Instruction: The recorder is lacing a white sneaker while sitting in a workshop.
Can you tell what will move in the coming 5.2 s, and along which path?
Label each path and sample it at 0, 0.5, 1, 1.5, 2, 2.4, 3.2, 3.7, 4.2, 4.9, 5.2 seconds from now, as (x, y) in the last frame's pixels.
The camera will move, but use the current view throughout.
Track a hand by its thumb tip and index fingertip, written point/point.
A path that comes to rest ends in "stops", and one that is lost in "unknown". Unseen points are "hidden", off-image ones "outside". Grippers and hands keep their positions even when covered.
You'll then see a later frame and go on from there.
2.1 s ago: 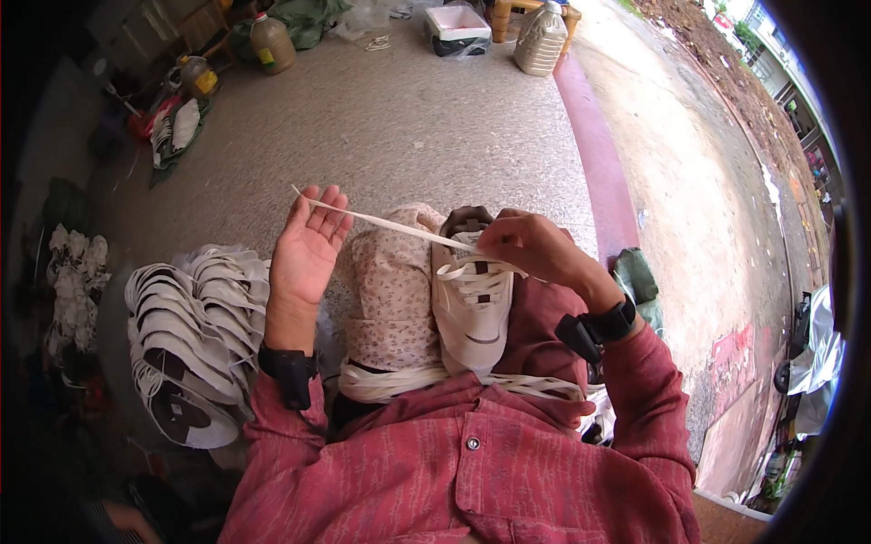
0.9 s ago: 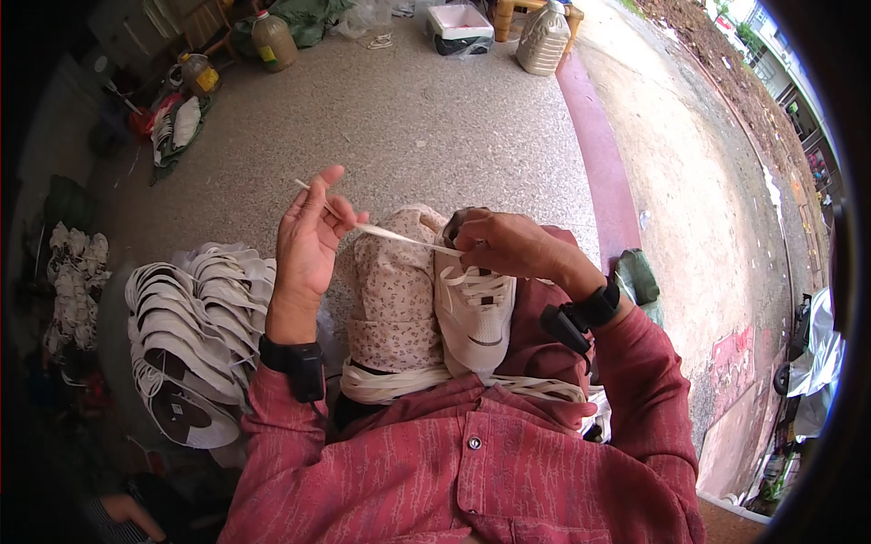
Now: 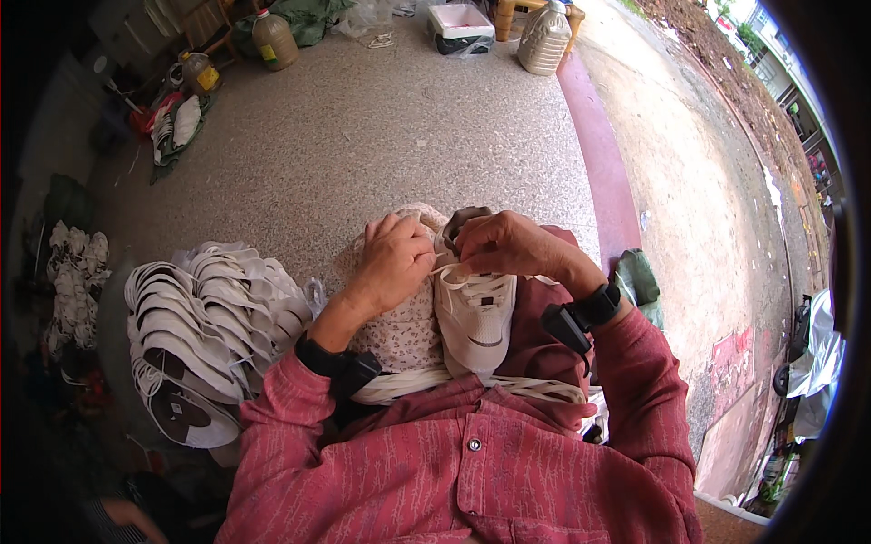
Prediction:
white shoelace: (465, 275) (471, 273) (469, 277) (465, 276) (463, 279) (474, 274) (486, 264) (486, 267) (487, 269) (474, 259) (475, 262)
left hand: (432, 259)/(428, 259) (444, 253)/(436, 258) (431, 257)/(430, 258) (433, 257)/(431, 261) (436, 254)/(430, 254) (446, 273)/(439, 252) (461, 261)/(452, 259) (473, 244)/(463, 241) (495, 254)/(496, 247) (371, 198)/(371, 193) (419, 262)/(435, 232)
right hand: (464, 276)/(469, 265) (464, 278)/(474, 264) (464, 249)/(461, 250) (457, 253)/(450, 247) (456, 256)/(451, 248) (472, 243)/(474, 242) (569, 218)/(571, 217) (523, 250)/(521, 261) (517, 243)/(517, 261) (533, 227)/(522, 234) (519, 250)/(507, 244)

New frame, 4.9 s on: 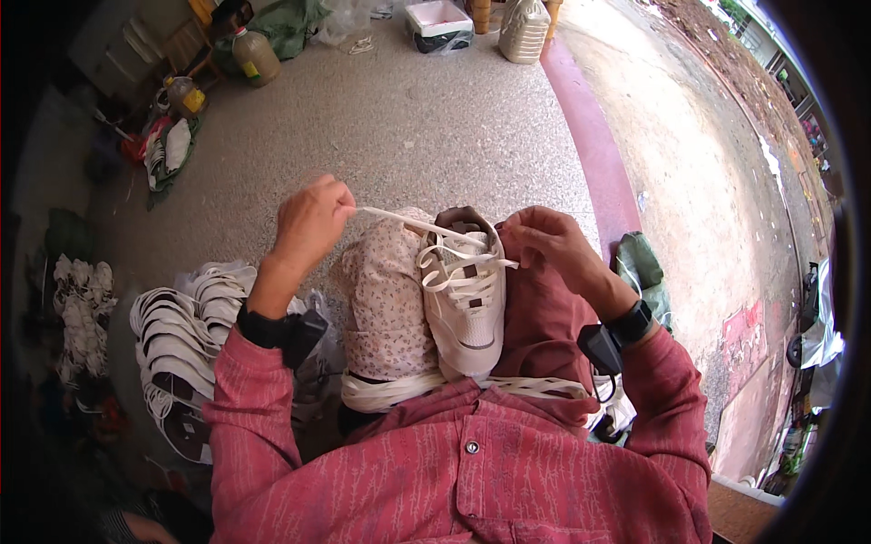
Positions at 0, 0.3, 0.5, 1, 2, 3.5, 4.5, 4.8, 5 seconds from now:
white shoelace: (461, 261) (461, 264) (462, 265) (466, 270) (468, 264) (468, 264) (466, 272) (465, 274) (462, 280)
left hand: (352, 209)/(351, 205) (404, 269)/(417, 238) (417, 268)/(426, 243) (475, 244)/(478, 236) (449, 228)/(451, 228) (433, 243)/(423, 244) (437, 301)/(434, 283) (433, 313)/(429, 301) (428, 311)/(428, 296)
right hand: (518, 223)/(507, 231) (505, 249)/(492, 243) (506, 245)/(496, 243) (502, 253)/(506, 262) (534, 236)/(529, 227) (523, 279)/(511, 256) (504, 264)/(506, 255) (507, 270)/(511, 258) (501, 303)/(505, 288)

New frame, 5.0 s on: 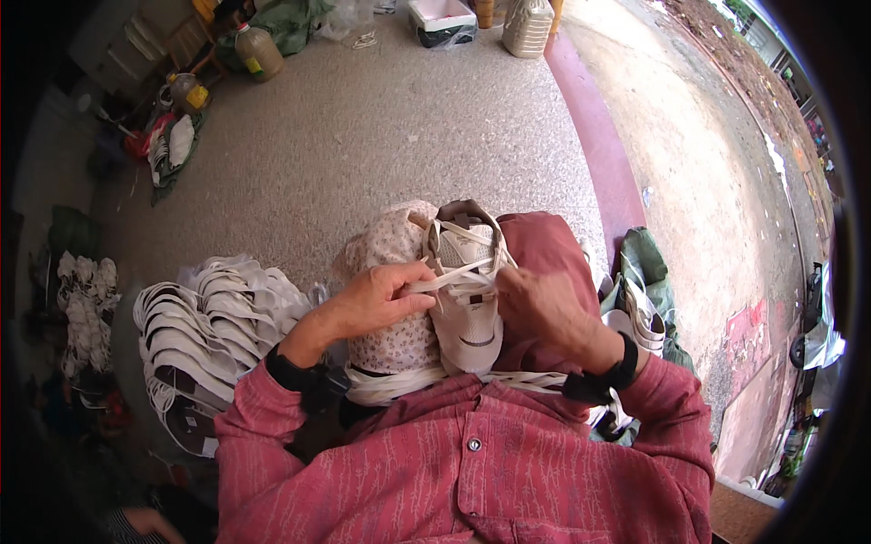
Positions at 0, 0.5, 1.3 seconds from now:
white sneaker: (467, 290) (471, 292) (491, 295)
white shoelace: (465, 273) (474, 265) (530, 307)
left hand: (430, 304)/(431, 289) (424, 240)/(431, 227) (477, 208)/(472, 223)
right hand: (504, 296)/(508, 282) (468, 212)/(470, 204) (540, 252)/(525, 219)

